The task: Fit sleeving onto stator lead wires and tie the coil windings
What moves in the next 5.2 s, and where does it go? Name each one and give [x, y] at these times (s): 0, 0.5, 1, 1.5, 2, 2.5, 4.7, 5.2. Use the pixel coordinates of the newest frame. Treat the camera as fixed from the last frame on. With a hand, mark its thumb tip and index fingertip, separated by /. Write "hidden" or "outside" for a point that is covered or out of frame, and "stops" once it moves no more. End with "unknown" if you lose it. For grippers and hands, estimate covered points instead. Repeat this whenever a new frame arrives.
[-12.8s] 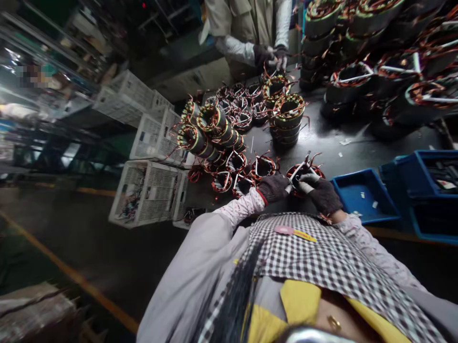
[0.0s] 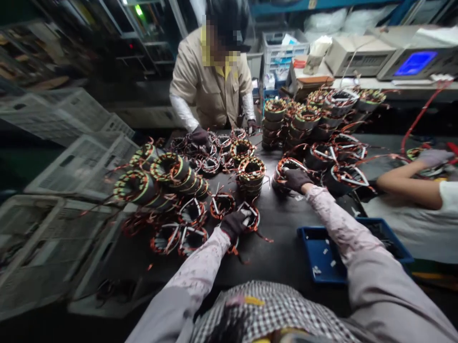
copper-wound stator with white sleeving: [247, 218] [282, 231] [280, 238] [279, 238] [281, 237] [280, 255] [278, 236] [279, 210]
left hand: [247, 219]/[252, 214] [270, 228]/[270, 217] [268, 240]/[271, 235] [253, 230]/[254, 221] [265, 237]/[265, 228] [285, 252]/[282, 239] [294, 299]/[296, 294] unknown
right hand: [279, 182]/[282, 175] [301, 258]/[296, 253] [295, 249]/[298, 253] [293, 253]/[295, 262] [295, 261]/[302, 266] [286, 264]/[282, 251] [321, 270]/[314, 263] [308, 268]/[300, 262]

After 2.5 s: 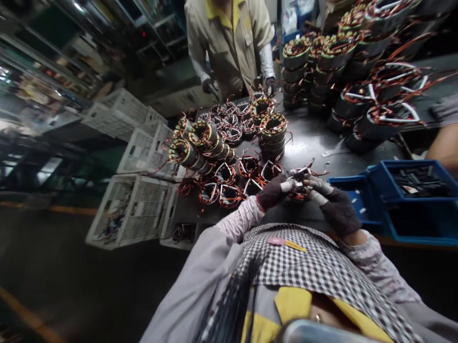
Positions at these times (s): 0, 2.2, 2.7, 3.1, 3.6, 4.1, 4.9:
copper-wound stator with white sleeving: [299, 185] [301, 183] [301, 163] [302, 149] stops
left hand: [302, 178]/[302, 176] [314, 226]/[317, 225] unknown
right hand: [304, 190]/[302, 185] [342, 205]/[337, 203] [329, 205]/[322, 203] [327, 209]/[319, 205] [311, 193]/[309, 194] [309, 195]/[312, 199] [313, 205]/[314, 207]

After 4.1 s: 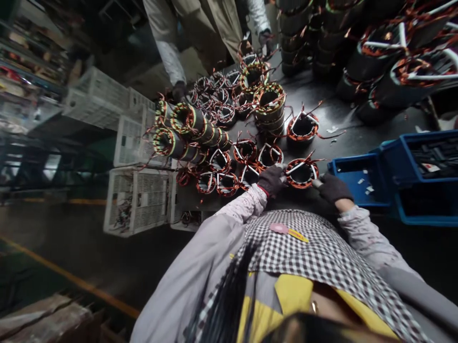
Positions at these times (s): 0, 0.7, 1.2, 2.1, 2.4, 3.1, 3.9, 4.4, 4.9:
left hand: [285, 177]/[287, 167] [289, 177]/[292, 173] [299, 178]/[298, 169] [281, 185]/[282, 180] [283, 184]/[289, 178] [287, 183]/[289, 178] [284, 185]/[288, 179] [285, 175]/[286, 171] [285, 176]/[291, 172]
right hand: [311, 180]/[315, 183] [315, 191]/[316, 192] [311, 182]/[307, 180] [291, 178]/[292, 177] [289, 177]/[290, 177] [293, 177]/[295, 177] [302, 176]/[303, 180] unknown

